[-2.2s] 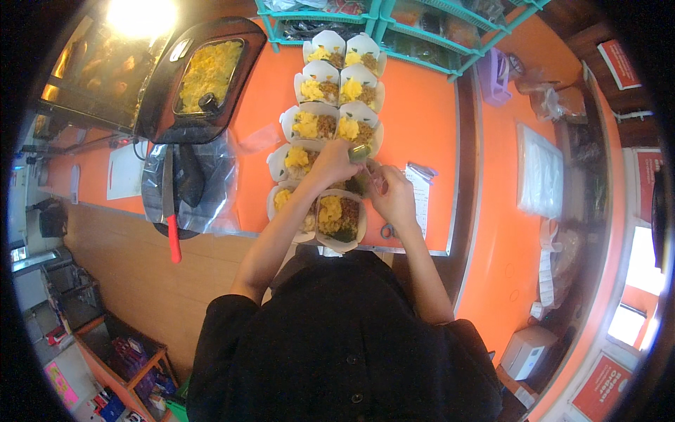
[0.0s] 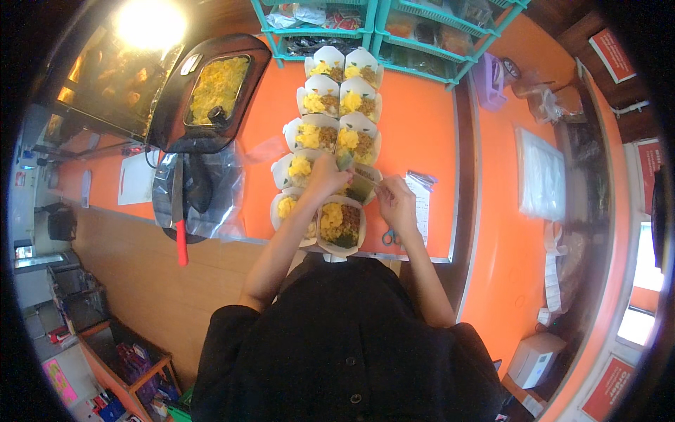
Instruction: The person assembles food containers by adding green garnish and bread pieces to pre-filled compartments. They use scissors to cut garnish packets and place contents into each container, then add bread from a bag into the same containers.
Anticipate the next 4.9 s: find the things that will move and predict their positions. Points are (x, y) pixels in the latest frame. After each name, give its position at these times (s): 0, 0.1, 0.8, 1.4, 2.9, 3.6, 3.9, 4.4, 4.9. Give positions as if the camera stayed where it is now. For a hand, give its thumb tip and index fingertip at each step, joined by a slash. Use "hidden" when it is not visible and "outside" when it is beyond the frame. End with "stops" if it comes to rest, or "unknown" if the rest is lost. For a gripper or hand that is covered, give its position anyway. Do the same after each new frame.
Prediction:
clear packet of green garnish: (363, 185) (363, 185) (362, 184) (360, 184) hidden hidden (395, 187) stops
clear packet of green garnish: hidden hidden hidden hidden (378, 156) (386, 141) (376, 138) (371, 152) (371, 153)
bunch of clear green garnish packets: (344, 160) (345, 161) (322, 165) (311, 173) (356, 150) (347, 144) (338, 127) (359, 139) (357, 138)
left hand: (351, 172)/(350, 168) (350, 175)/(349, 170) (339, 171)/(341, 164) (333, 197)/(321, 159) (369, 163)/(368, 139) (356, 147)/(349, 134) (349, 128)/(346, 118) (358, 148)/(360, 133) (360, 147)/(360, 139)
right hand: (381, 192)/(381, 187) (380, 192)/(381, 186) (370, 179)/(374, 178) (363, 174)/(374, 178) (378, 159)/(370, 148) (395, 144)/(386, 140) (386, 142)/(389, 134) (371, 151)/(374, 144) (380, 150)/(382, 145)

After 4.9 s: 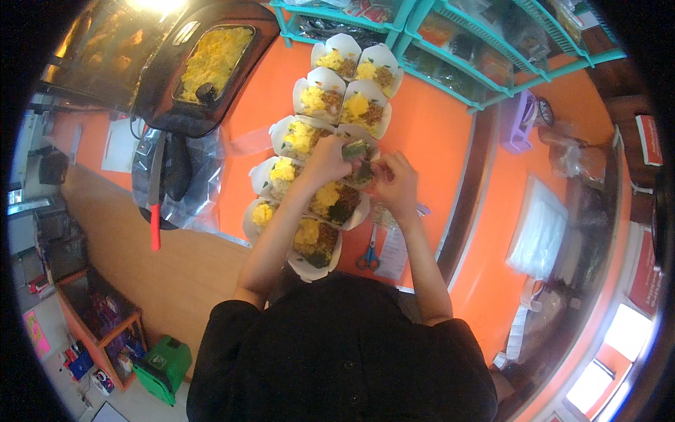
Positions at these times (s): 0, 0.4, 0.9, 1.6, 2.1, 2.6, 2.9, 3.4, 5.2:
clear packet of green garnish: (365, 172) (362, 171) (365, 169) (365, 171) (360, 169) (357, 165) (364, 163) (387, 210) (385, 213)
bunch of clear green garnish packets: (353, 151) (353, 145) (356, 148) (355, 153) (349, 152) (321, 143) (310, 145) (317, 149) (361, 94)
left hand: (354, 162)/(357, 152) (357, 153)/(353, 142) (356, 158)/(350, 147) (352, 160)/(354, 146) (347, 159)/(351, 144) (347, 157)/(347, 140) (338, 161)/(334, 133) (327, 179)/(330, 122) (373, 110)/(371, 99)
right hand: (375, 171)/(379, 166) (373, 168)/(377, 165) (374, 171)/(378, 163) (371, 171)/(375, 160) (364, 165)/(373, 159) (363, 160)/(372, 160) (367, 157)/(373, 156) (405, 201)/(412, 196) (373, 112)/(379, 103)

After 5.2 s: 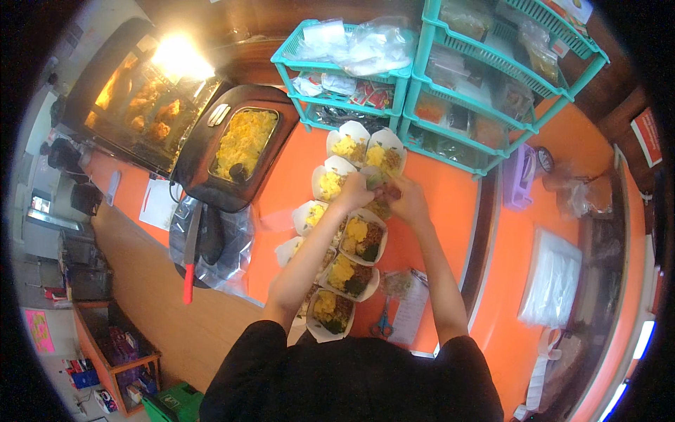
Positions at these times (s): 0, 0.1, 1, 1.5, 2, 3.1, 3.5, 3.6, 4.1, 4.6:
right hand: (382, 194)/(387, 186) (387, 197)/(393, 191) (391, 197)/(395, 196) (397, 194)/(397, 187) (403, 201)/(408, 199) (389, 211)/(397, 182) (396, 206)/(399, 198) (396, 205)/(400, 201) (393, 201)/(394, 194) (389, 193)/(392, 188)

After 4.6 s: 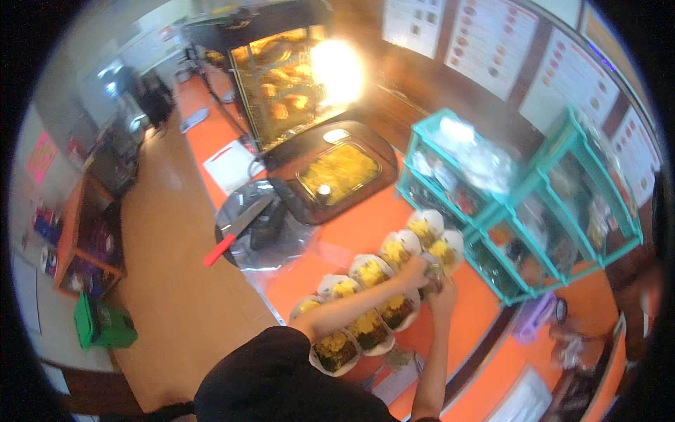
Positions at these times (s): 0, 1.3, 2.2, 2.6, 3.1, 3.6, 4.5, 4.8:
clear packet of green garnish: (433, 282) (441, 286) (431, 285) (431, 287) (399, 354) stops
bunch of clear green garnish packets: (430, 267) hidden (428, 263) (412, 252) (408, 274) (459, 266) (445, 262) (446, 262)
left hand: (432, 275)/(430, 268) (449, 274)/(448, 267) (432, 270)/(434, 266) (415, 272)/(426, 255) (414, 292)/(421, 274) (456, 287)/(470, 257) (437, 251)/(441, 251) (439, 251)/(442, 250)
right hand: (433, 283)/(437, 280) (447, 284)/(452, 286) (436, 287)/(439, 284) (438, 284)/(441, 281) (412, 357)/(418, 353) (471, 275)/(461, 273) (454, 266)/(457, 259) (454, 264)/(458, 256)

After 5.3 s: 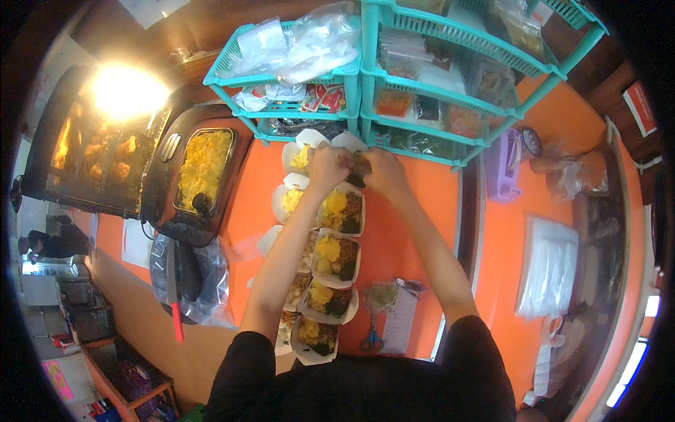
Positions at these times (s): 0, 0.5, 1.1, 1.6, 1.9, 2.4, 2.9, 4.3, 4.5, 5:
bunch of clear green garnish packets: (356, 169) (356, 168) (354, 168) (382, 293) (372, 293) (394, 291) (223, 359) outside outside outside
left hand: (345, 161)/(349, 160) (343, 160)/(349, 155) (344, 154)/(349, 151) (377, 325)/(381, 323) (369, 320)/(369, 315) (380, 334)/(381, 326) (232, 392)/(215, 376) outside outside outside
right hand: (361, 167)/(364, 161) (359, 163)/(363, 156) (360, 158)/(365, 154) (392, 288)/(395, 271) (381, 295)/(381, 276) (403, 291)/(402, 274) (225, 365)/(221, 341) outside outside outside

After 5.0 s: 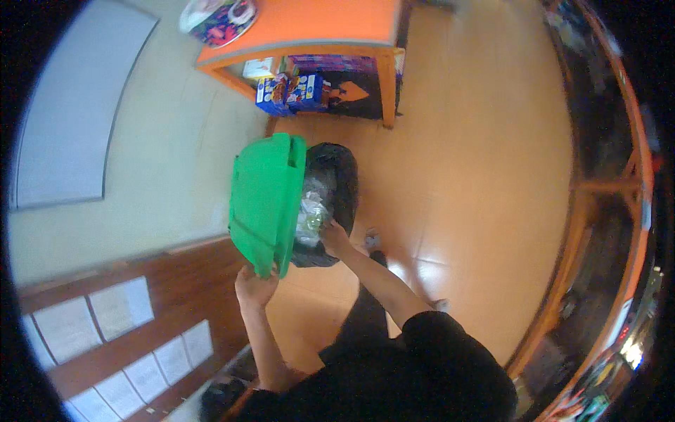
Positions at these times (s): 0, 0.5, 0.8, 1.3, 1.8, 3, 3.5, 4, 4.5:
green trash bin lid: (267, 200) (320, 224) hidden hidden hidden hidden hidden hidden hidden
left hand: (246, 265)/(261, 256) (303, 245)/(316, 241) (473, 302)/(462, 302) (519, 388)/(511, 380) outside outside outside outside outside
right hand: (324, 241)/(322, 231) (404, 293)/(408, 282) (446, 355)/(446, 348) (478, 396)/(477, 390) outside outside outside stops

